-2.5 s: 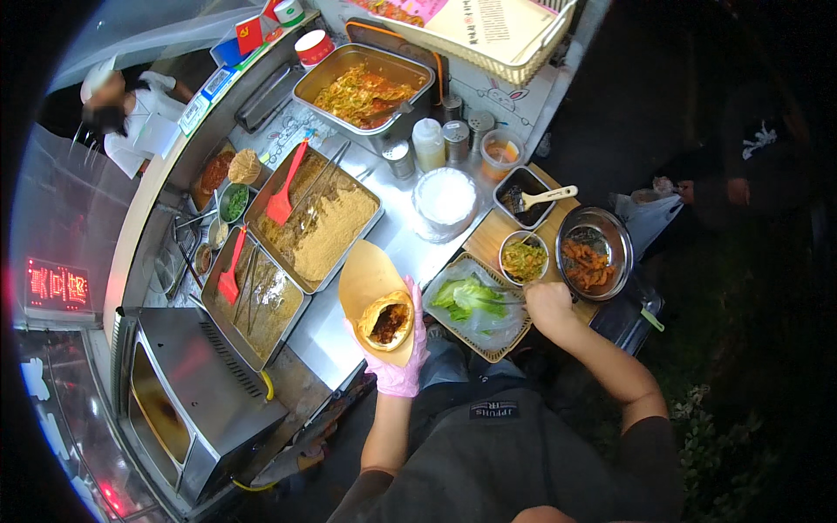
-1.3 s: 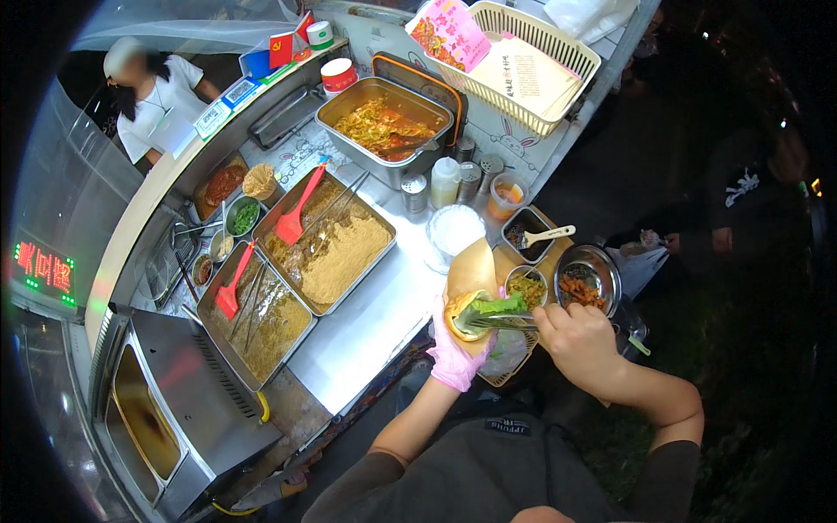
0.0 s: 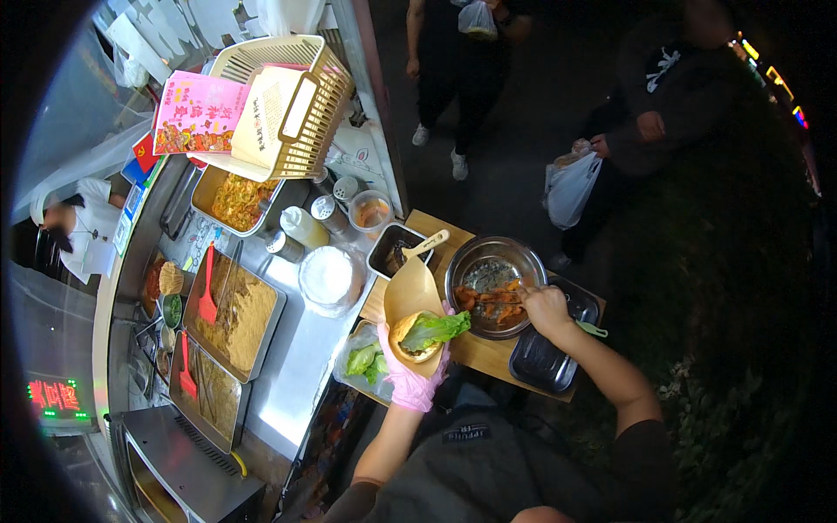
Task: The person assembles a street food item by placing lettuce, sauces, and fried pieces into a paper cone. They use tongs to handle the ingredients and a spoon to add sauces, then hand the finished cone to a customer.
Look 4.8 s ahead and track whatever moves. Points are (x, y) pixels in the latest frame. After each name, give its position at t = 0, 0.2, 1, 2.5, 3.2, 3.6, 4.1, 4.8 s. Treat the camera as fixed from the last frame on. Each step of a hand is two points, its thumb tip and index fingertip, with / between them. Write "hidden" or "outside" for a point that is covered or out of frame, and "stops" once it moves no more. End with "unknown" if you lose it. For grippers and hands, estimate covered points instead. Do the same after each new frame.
bun in brown paper cone: (415, 320) (428, 312) (473, 288) (475, 286) (420, 296) (426, 301) (463, 289) (486, 276)
metal tongs: (504, 297) (511, 296) (505, 296) (510, 302) (521, 275) (519, 286) (529, 310) (520, 290)
green lettuce leaf: (438, 328) (449, 318) (506, 289) (506, 286) (453, 298) (459, 301) (500, 292) (512, 274)
fried chicken strips: (487, 302) (494, 300) (478, 294) (480, 293) (426, 309) (433, 315) (460, 306) (479, 291)
fried chicken strips: hidden hidden hidden hidden (507, 286) (495, 285) (486, 304) (491, 282)
left hand: (377, 323)/(421, 302) (390, 312)/(438, 295) (440, 285)/(477, 280) (438, 283)/(477, 277) (389, 296)/(426, 274) (393, 301)/(430, 279) (429, 290)/(466, 278) (454, 273)/(483, 264)
right hand: (524, 298)/(523, 294) (537, 307)/(536, 292) (548, 303)/(535, 284) (554, 313)/(549, 291) (546, 282)/(545, 274) (546, 290)/(543, 281) (576, 319)/(569, 298) (559, 293)/(551, 279)

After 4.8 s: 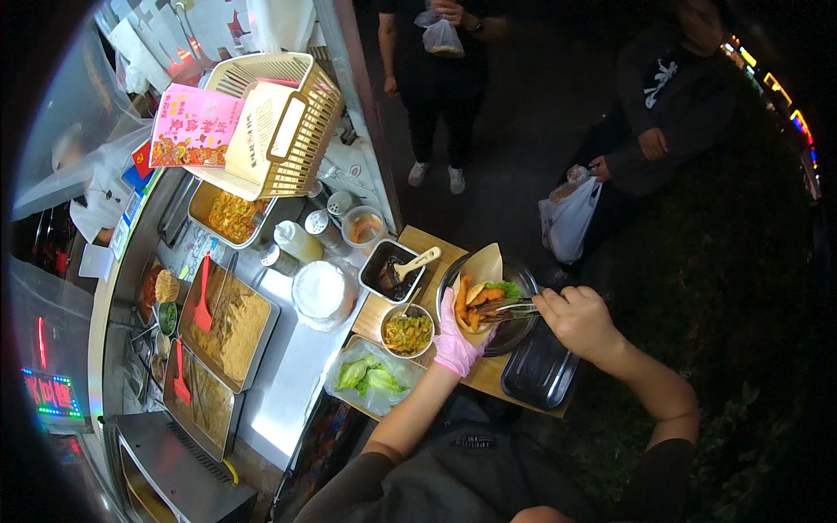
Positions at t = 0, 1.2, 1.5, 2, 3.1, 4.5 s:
bun in brown paper cone: (477, 293) (479, 294) (476, 292) (464, 292) (414, 303) (446, 315)
metal tongs: (510, 309) (500, 278) (523, 300) (532, 305) (521, 298) (513, 310)
green lettuce leaf: (504, 290) (511, 302) (501, 293) (493, 296) (444, 300) (476, 313)
fried chicken strips: (471, 307) (475, 310) (472, 309) (460, 309) (413, 321) (444, 331)
fried chicken strips: (481, 301) (487, 306) (482, 302) (470, 300) (420, 310) (455, 324)
small fried chicken bits: hidden hidden hidden hidden (488, 295) (458, 318)
left hand: (445, 290)/(475, 281) (446, 289)/(480, 282) (443, 289)/(480, 284) (433, 291)/(466, 284) (382, 305)/(416, 294) (416, 312)/(450, 300)
right hand: (549, 312)/(541, 297) (537, 279)/(536, 266) (558, 313)/(561, 294) (567, 326)/(563, 291) (549, 310)/(548, 295) (529, 320)/(530, 292)

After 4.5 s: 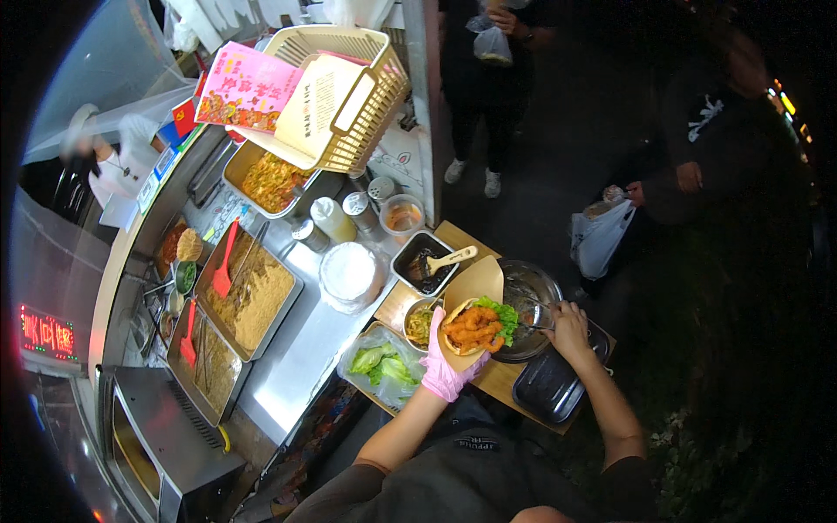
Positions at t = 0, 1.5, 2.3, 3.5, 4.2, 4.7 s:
bun in brown paper cone: (471, 315) (353, 272) (363, 284) (332, 290) (354, 290) (512, 307)
green lettuce leaf: (501, 318) (352, 291) (366, 296) hidden (350, 293) (512, 320)
fried chicken strips: (467, 331) (350, 266) (357, 279) hidden hidden hidden
fried chicken strips: (477, 326) (356, 267) (368, 276) hidden hidden hidden
clear plastic bag: (349, 273) (349, 273) (358, 288) (327, 289) (348, 286) (521, 304)
left hand: (441, 308)/(476, 301) (339, 270)/(341, 270) (327, 291)/(333, 287) (332, 279)/(328, 231) (380, 253)/(364, 213) (557, 249)/(551, 229)
right hand: (548, 332)/(553, 305) (364, 269)/(365, 267) (393, 259)/(397, 261) (336, 276)/(331, 261) (375, 253)/(361, 239) (536, 251)/(529, 242)

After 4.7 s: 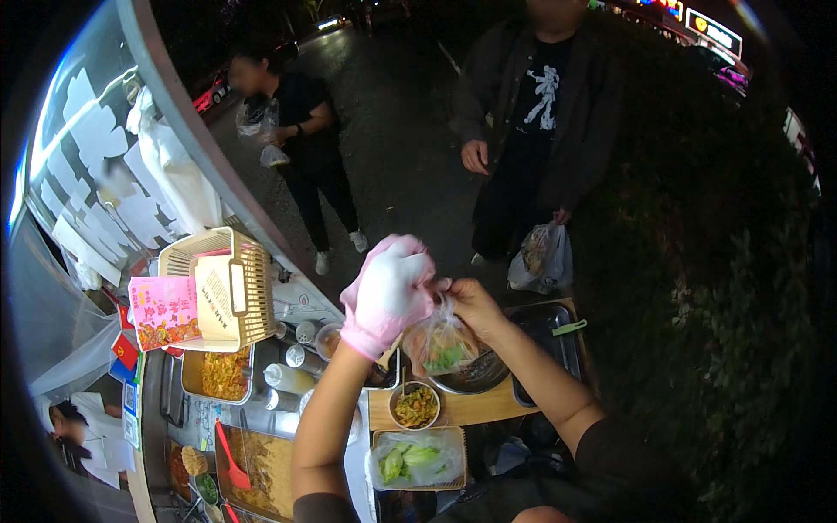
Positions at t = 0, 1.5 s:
left hand: (438, 284)/(420, 276) (404, 428)/(399, 427)
right hand: (433, 296)/(425, 294) (507, 306)/(507, 293)

